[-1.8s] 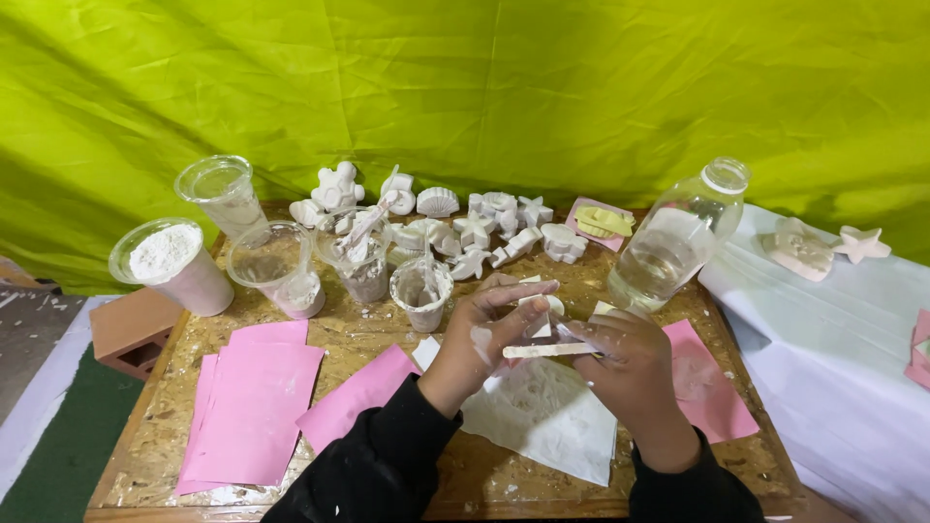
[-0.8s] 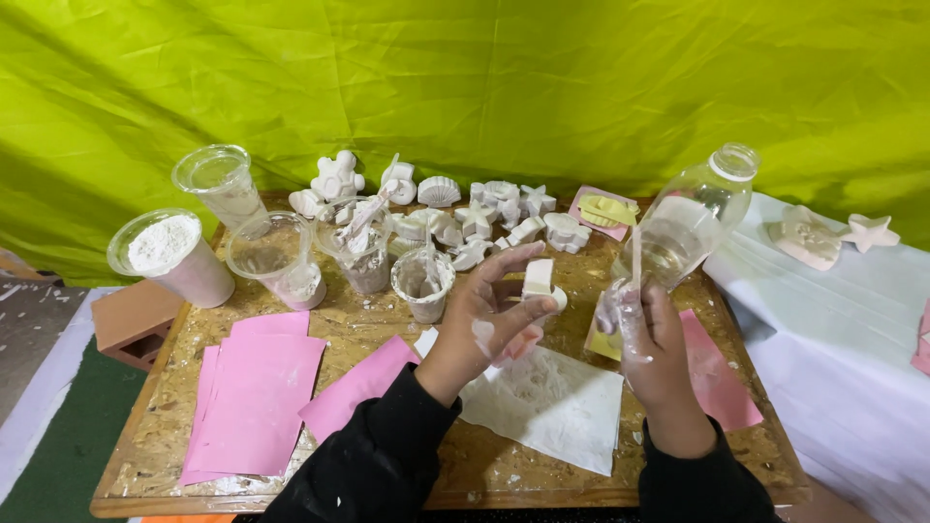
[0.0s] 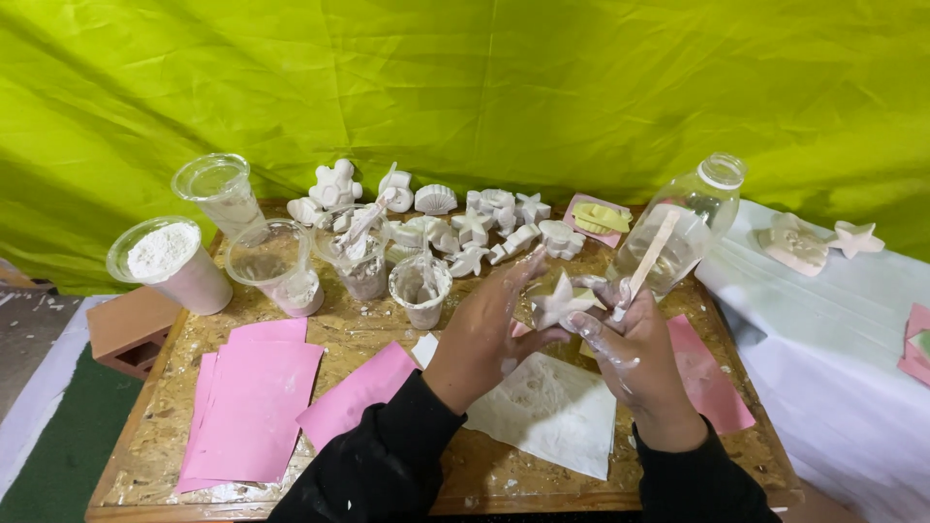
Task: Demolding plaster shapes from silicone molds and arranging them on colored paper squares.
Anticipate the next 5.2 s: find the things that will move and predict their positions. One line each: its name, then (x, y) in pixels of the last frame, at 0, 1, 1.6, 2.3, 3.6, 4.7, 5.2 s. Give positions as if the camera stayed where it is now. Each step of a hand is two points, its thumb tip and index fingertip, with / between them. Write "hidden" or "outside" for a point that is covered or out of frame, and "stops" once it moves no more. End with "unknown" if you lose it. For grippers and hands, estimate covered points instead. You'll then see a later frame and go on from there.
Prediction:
white plaster star: (561, 304) (552, 269) (542, 207) (535, 210) stops
wooden craft stick: (650, 257) (577, 213) (579, 159) (559, 163) (564, 392) hidden hidden
pink silicone star mold: (513, 345) (513, 345) (513, 345) (513, 345) (520, 339) (560, 349) (560, 356)
left hand: (571, 337)/(544, 257) (479, 321)/(480, 270) (472, 319)/(478, 268) (477, 318)/(483, 269) (506, 392)/(524, 337) (560, 360)/(556, 327) (547, 339)/(545, 341)
right hand: (577, 319)/(609, 294) (574, 281)/(597, 252) (561, 204)/(588, 197) (543, 210)/(568, 197) (581, 412)/(594, 394) (565, 363)/(570, 335) (582, 368)/(581, 351)

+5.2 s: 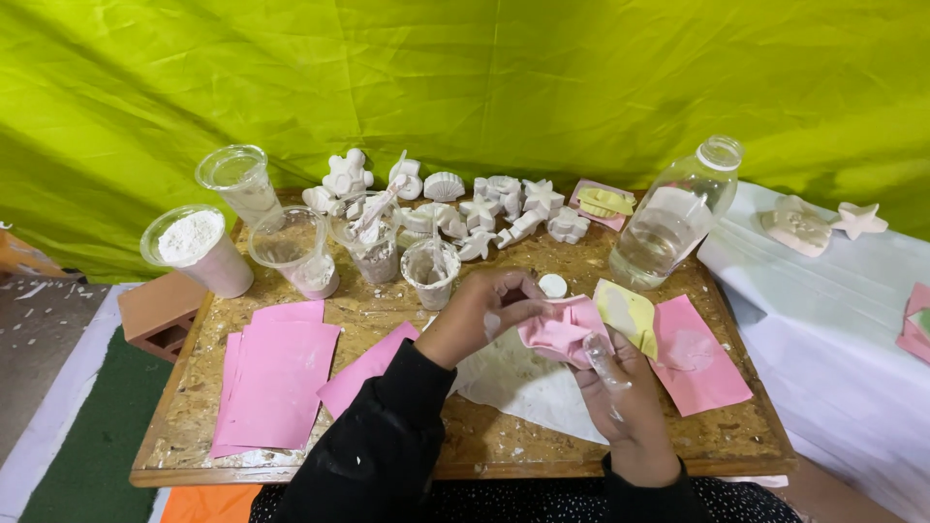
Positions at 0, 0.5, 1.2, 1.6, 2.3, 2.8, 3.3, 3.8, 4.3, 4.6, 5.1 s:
pink silicone star mold: (564, 330) (571, 319) (558, 333) (545, 360) (625, 342) (721, 259) (702, 263) (709, 272) stops
left hand: (551, 312)/(549, 315) (547, 290)/(543, 293) (544, 295)/(553, 267) (553, 321)/(570, 302) (544, 302)/(557, 274) (528, 273)/(536, 261) (550, 308)/(551, 307) (546, 341)/(546, 330) (542, 335)/(549, 324) stops
right hand: (586, 342)/(585, 327) (595, 335)/(599, 302) (573, 355)/(585, 315) (572, 384)/(564, 350) (643, 364)/(652, 350) (723, 275)/(714, 271) (679, 295)/(671, 283) (714, 295)/(719, 286) outside outside outside

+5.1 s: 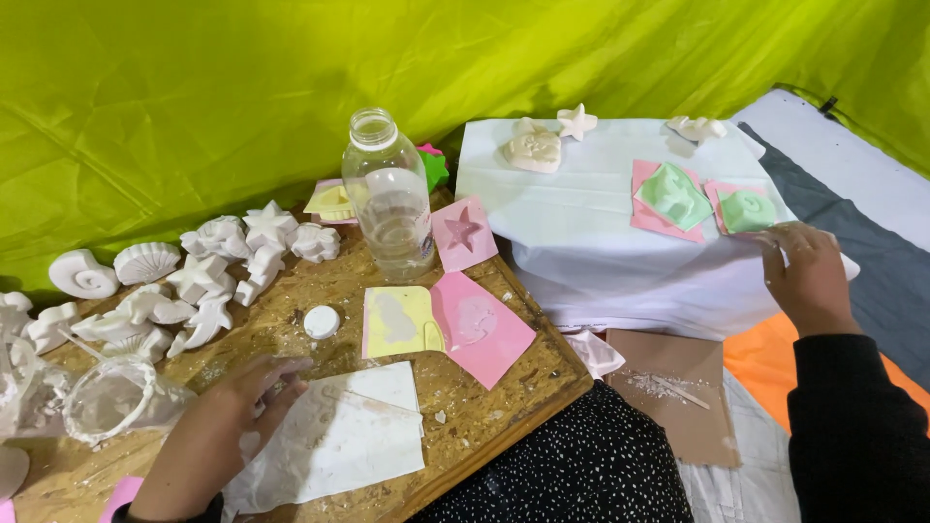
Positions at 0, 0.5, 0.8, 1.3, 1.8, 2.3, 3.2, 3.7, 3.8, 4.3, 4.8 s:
green silicone snail-shell mold: (747, 211) (754, 217) (773, 214) hidden hidden hidden (308, 456) (310, 456) (311, 455) (366, 401) hidden
pink paper square: (731, 219) (742, 232) (770, 228) (757, 241) (433, 376) (351, 447) (374, 474) (428, 506) (422, 510) (378, 454) (365, 480)
left hand: (302, 391)/(313, 366) (300, 389)/(310, 369) (295, 390)/(306, 365) (296, 389)/(314, 362) (273, 486)/(290, 422) (321, 504)/(310, 462) (242, 490)/(281, 437) (281, 484)/(276, 441) (280, 485)/(279, 443) (277, 515)/(278, 450) (314, 499)/(319, 490)
right hand: (771, 242)/(763, 231) (766, 254)/(756, 238) (801, 240)/(800, 228) (790, 247)/(785, 233) (470, 375)/(502, 339) (379, 428)/(391, 374) (430, 432)/(423, 429) (442, 482)/(440, 466) (436, 483)/(430, 470) (395, 434)/(403, 410) (350, 490)/(348, 469)

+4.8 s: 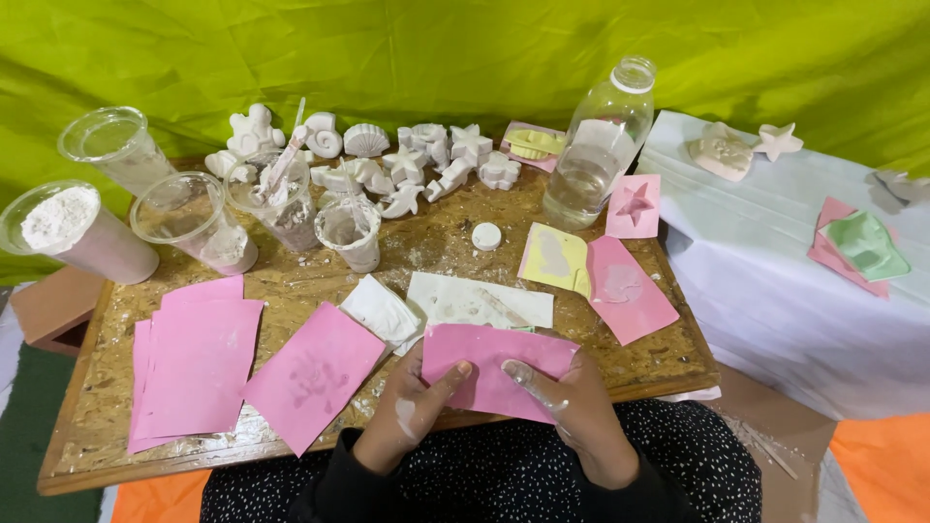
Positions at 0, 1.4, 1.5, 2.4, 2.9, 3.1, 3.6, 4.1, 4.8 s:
green silicone snail-shell mold: hidden (791, 196) (784, 200) (746, 220) stops
pink paper square: (497, 370) (780, 212) (770, 222) (753, 245) stops
green silicone dolphin mold: (865, 244) (865, 244) (865, 244) (865, 244) (865, 244) (859, 246) (846, 267) (745, 304) (549, 378)
pink paper square with damp stain: (841, 254) (841, 254) (841, 254) (841, 254) (841, 254) (848, 244) (842, 274) (911, 247) (509, 343)
left hand: (465, 363)/(463, 360) (451, 360)/(472, 332) (446, 360)/(467, 335) (446, 361)/(467, 340) (444, 363)/(465, 340) (442, 363)/(463, 343) (443, 364)/(463, 342) (440, 365)/(461, 345) (409, 352)/(454, 322)
right hand: (501, 365)/(498, 352) (792, 219)/(802, 205) (778, 214)/(782, 202) (780, 294)/(814, 248) (872, 282)/(849, 273) (866, 285)/(866, 274) (816, 307)/(830, 261) (921, 261)/outside (548, 322)/(546, 303)

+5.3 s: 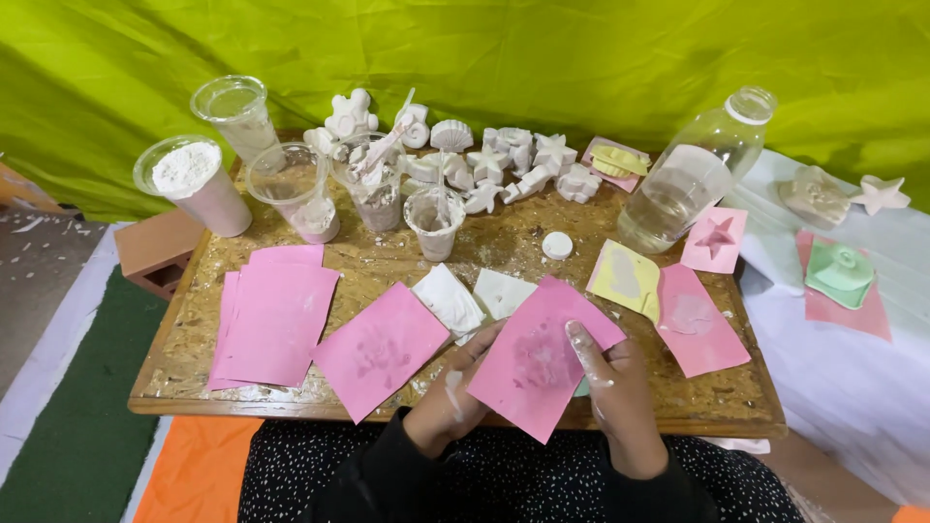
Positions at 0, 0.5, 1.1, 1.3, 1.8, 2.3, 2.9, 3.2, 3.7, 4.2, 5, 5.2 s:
green silicone dolphin mold: (580, 384) (537, 335) (534, 340) (538, 339) (533, 337) (526, 331) (558, 268) (591, 195) (602, 201) (592, 208) (594, 198) (593, 200)
pink paper square with damp stain: (543, 357) (524, 393) (305, 376) (349, 349) (351, 360) (351, 360) (351, 360) (372, 305) (335, 343) (331, 352) stops
left hand: (498, 349)/(513, 325) (492, 342)/(487, 313) (501, 370)/(499, 329) (505, 368)/(502, 327) (491, 357)/(477, 321) (489, 328)/(481, 340) (516, 273)/(505, 282) (552, 204)/(544, 211) (455, 230)/(460, 229) (530, 368)/(542, 402) (549, 204)/(545, 201) (542, 208)/(540, 217)
right hand: (571, 327)/(569, 354) (575, 413)/(578, 382) (326, 417)/(260, 417) (301, 500)/(288, 398) (396, 420)/(400, 385) (548, 323)/(543, 303) (580, 257)/(585, 259) (620, 184)/(629, 186) (629, 192)/(636, 200) (617, 202)/(616, 204) (607, 192)/(617, 196) (610, 196)/(615, 201)

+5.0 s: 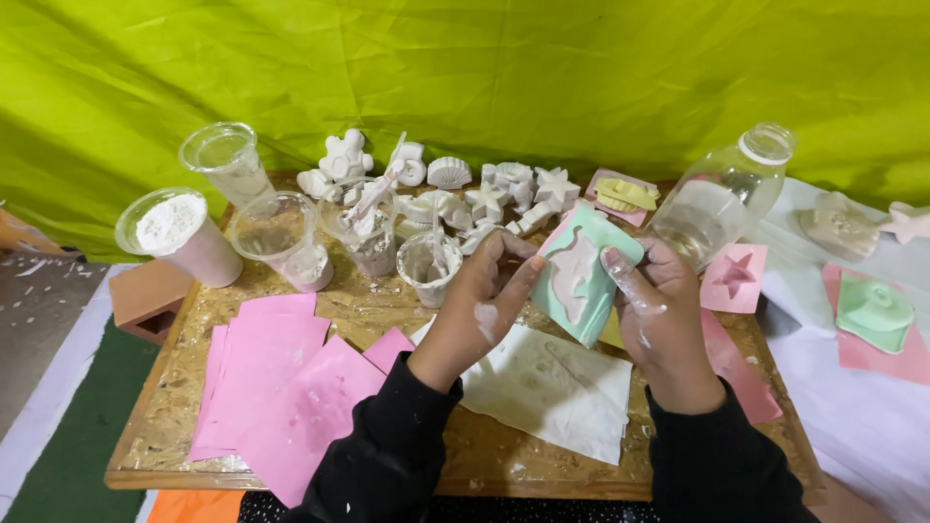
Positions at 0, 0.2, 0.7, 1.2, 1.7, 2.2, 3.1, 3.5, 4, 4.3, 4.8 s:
green silicone dolphin mold: (581, 272) (579, 275) (577, 279) (562, 265) (560, 267) (556, 266) (563, 267) (572, 273) (566, 277) stops
left hand: (539, 260)/(535, 254) (533, 262)/(532, 270) (530, 267)/(531, 277) (557, 288)/(517, 243) (559, 288)/(518, 235) (552, 285)/(512, 236) (518, 258)/(519, 267) (527, 263)/(528, 270) (513, 255)/(519, 274) stops
right hand: (602, 243)/(614, 246) (606, 246)/(612, 249) (610, 246)/(609, 251) (574, 261)/(577, 264) (572, 262)/(576, 265) (573, 257)/(578, 261) (572, 260)/(572, 264) (588, 261)/(586, 267) (577, 266)/(578, 266) (577, 267)/(584, 271) (578, 266)/(583, 272)

